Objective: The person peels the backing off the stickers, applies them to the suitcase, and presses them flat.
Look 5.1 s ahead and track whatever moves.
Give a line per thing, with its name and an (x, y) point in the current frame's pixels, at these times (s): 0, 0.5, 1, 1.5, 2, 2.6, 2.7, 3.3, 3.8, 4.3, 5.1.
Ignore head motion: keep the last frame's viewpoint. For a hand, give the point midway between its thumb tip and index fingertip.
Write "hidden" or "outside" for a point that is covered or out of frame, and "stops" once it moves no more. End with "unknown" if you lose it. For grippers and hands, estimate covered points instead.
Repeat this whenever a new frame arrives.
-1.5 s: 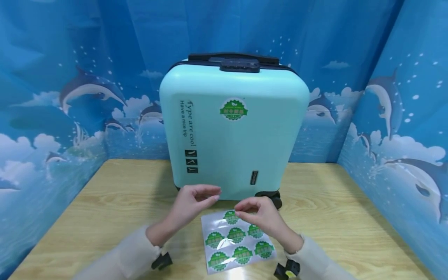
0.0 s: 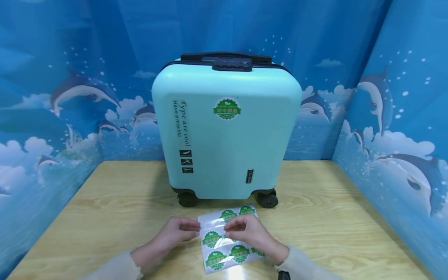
white backing sheet with green stickers: (233, 236) (233, 236) (233, 236) (233, 236) (234, 235) (236, 237) (237, 236) (240, 233) stops
round green sticker: (212, 239) (212, 239) (212, 239) (211, 238) (211, 237) (214, 238) (215, 238) (218, 234) stops
left hand: (199, 231) (195, 233) (197, 236) (199, 231) (204, 232) (206, 231) (206, 231) (209, 227) (211, 227) (214, 226) (219, 228)
right hand: (224, 233) (219, 233) (216, 237) (216, 236) (216, 236) (218, 235) (218, 234) stops

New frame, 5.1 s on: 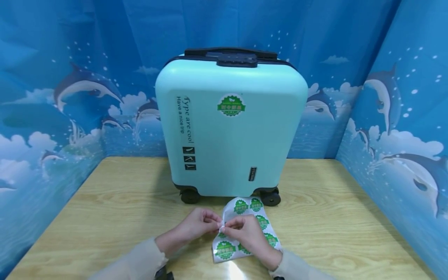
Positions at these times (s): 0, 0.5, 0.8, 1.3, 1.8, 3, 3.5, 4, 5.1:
right hand: (222, 229) (223, 231) (222, 232) (223, 232) (223, 232) (226, 234) stops

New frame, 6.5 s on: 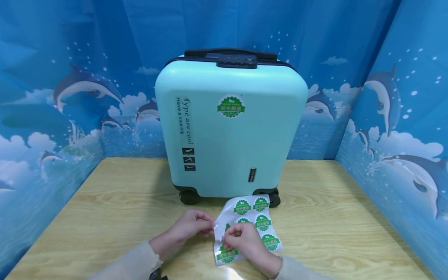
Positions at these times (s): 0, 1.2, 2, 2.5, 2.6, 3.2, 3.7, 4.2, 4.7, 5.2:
white backing sheet with green stickers: (244, 226) (240, 230) (238, 235) stops
round green sticker: (225, 231) (230, 229) (230, 221) (229, 213) (228, 210) (228, 198) (226, 190) (226, 187) (228, 185) (229, 183)
left hand: (214, 224) (209, 224) (205, 221) (211, 210) (214, 209) (224, 199) (227, 190) (229, 187) (230, 184) (227, 184)
right hand: (222, 238) (237, 228) (239, 222) (238, 214) (238, 212) (237, 201) (233, 195) (231, 193) (230, 191) (228, 190)

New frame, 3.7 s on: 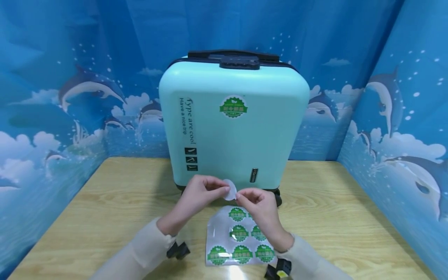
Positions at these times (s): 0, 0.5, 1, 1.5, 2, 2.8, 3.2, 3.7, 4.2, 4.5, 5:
round green sticker: (228, 190) (228, 187) (230, 185) (231, 183) (237, 184) (226, 180) (228, 175) (233, 156) (233, 143) (231, 140) (232, 136)
left hand: (229, 190) (231, 187) (232, 184) (229, 184) (228, 184) (218, 178) (220, 171) (220, 153) (220, 146) (219, 142) (219, 138)
right hand: (235, 195) (233, 193) (232, 190) (230, 190) (236, 189) (241, 176) (239, 173) (244, 156) (243, 143) (242, 140) (243, 136)

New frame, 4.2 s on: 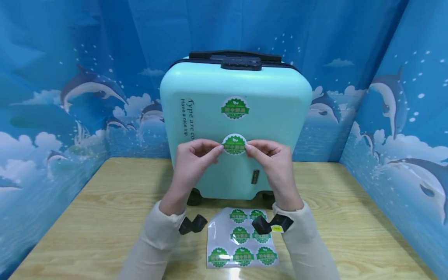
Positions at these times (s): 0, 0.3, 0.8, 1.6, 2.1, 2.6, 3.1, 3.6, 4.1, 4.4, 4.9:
round green sticker: (234, 145) (233, 142) (233, 137) (232, 135) stops
left hand: (221, 147) (220, 143) (221, 139) (220, 136) stops
right hand: (245, 144) (244, 141) (244, 137) stops

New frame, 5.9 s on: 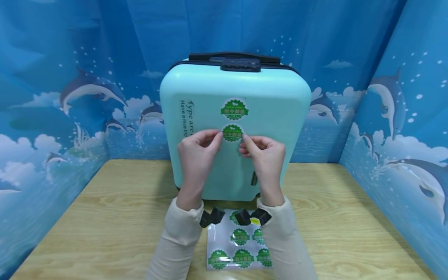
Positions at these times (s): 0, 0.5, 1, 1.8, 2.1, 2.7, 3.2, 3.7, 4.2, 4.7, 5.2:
left hand: (222, 131) (227, 130) (235, 132) (242, 131) (243, 132) (241, 147) (236, 172) (227, 195) (216, 215) (208, 232) (203, 247)
right hand: (242, 136) (242, 136) (242, 136) (244, 138) (246, 142) (249, 169) (246, 197) (245, 218) (238, 235) (233, 245) (230, 249)

